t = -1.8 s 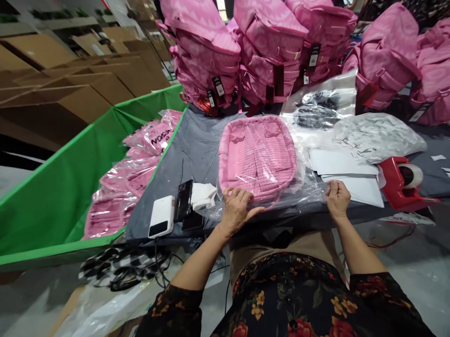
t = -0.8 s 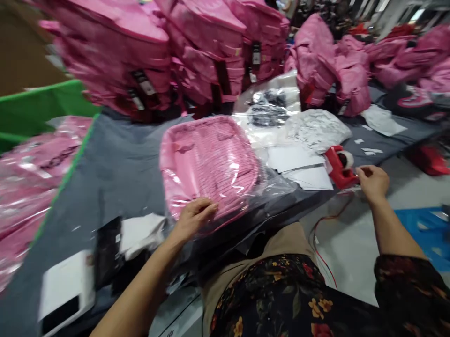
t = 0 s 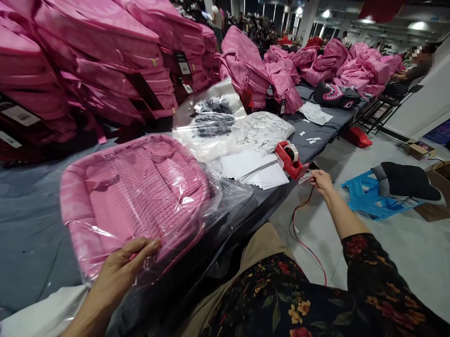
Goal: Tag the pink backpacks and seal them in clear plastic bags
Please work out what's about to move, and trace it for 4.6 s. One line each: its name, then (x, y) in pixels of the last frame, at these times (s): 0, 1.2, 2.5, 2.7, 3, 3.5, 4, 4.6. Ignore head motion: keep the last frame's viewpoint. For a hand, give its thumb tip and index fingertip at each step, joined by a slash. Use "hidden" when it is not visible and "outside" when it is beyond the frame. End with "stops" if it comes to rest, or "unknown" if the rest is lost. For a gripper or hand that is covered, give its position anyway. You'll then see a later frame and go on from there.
pink backpack in clear plastic bag: (137, 206) (130, 201) (134, 208) (135, 207) (136, 206) (116, 207) (127, 200) outside
strip of clear tape: (305, 178) (170, 229) hidden hidden hidden hidden hidden hidden
strip of clear tape: hidden hidden (300, 160) (298, 158) (303, 180) (118, 258) (128, 251) hidden
left hand: (158, 242)/(157, 254) (157, 237)/(155, 250) (110, 272)/(119, 271) unknown
right hand: (301, 165)/(310, 171) (185, 231)/(188, 216) (300, 160)/(303, 164) (300, 158)/(303, 163) (306, 169)/(310, 173) (121, 265)/(151, 244) (143, 247)/(136, 245) (196, 201)/(179, 195)

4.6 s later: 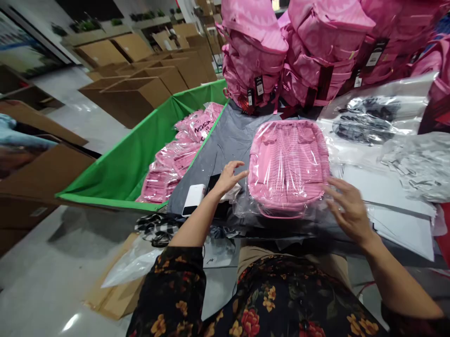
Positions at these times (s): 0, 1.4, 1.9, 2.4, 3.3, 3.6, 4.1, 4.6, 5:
pink shark-mouth backpack: (253, 23) (253, 23) (253, 23) (254, 55) (254, 64) (258, 66) (350, 212) outside (339, 190)
pink shark-mouth backpack: (253, 61) (253, 61) (253, 61) (258, 77) (257, 112) (262, 117) (267, 108) stops
left hand: (249, 173)/(247, 168) (269, 168)/(273, 168) (285, 171)/(289, 171) (281, 168)/(286, 169) (283, 163)/(285, 165) (262, 157)/(267, 157) (291, 261)/(301, 231) (281, 224)/(291, 202) (264, 187)/(259, 184)
right hand: (324, 202)/(317, 188) (279, 166)/(276, 163) (278, 108)/(275, 103) (258, 101)/(257, 93) (287, 112)/(287, 118) (288, 118)/(291, 117) (317, 265)/(307, 247) (311, 234)/(307, 216) (334, 223)/(334, 232)

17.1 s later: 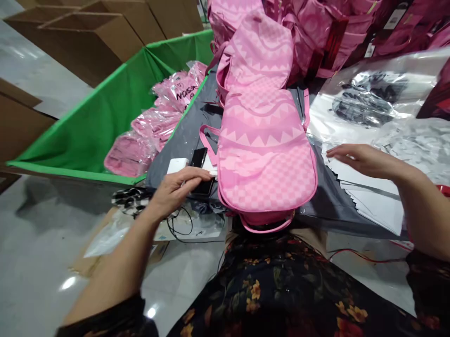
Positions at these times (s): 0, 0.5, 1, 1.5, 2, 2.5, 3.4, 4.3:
pink shark-mouth backpack: (264, 154) (294, 160) (275, 142) (288, 159) (281, 173) (289, 152) (288, 162) (294, 152)
left hand: (210, 177)/(215, 176) (245, 146)/(249, 142) (257, 148)/(256, 142) (248, 142)/(249, 143) (256, 201)/(253, 200) (300, 202)/(296, 210) (280, 205)/(274, 205) (260, 192)/(254, 194)

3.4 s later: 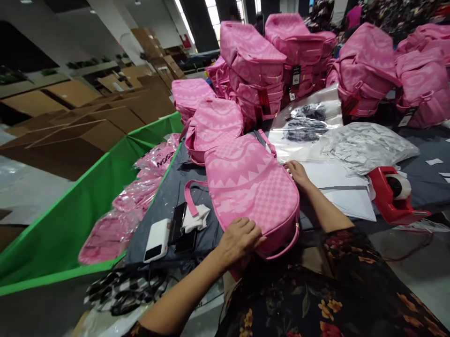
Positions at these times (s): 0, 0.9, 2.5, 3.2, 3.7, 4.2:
pink shark-mouth backpack: (252, 192) (249, 183) (250, 186) (275, 192) (242, 189) (234, 184)
left hand: (258, 233)/(253, 236) (234, 228)/(231, 232) (291, 248)/(293, 242) unknown
right hand: (286, 161)/(288, 166) (266, 218)/(262, 215) (274, 250)/(276, 253) (284, 257)/(294, 260) (220, 254)/(219, 256) (329, 198)/(334, 196)

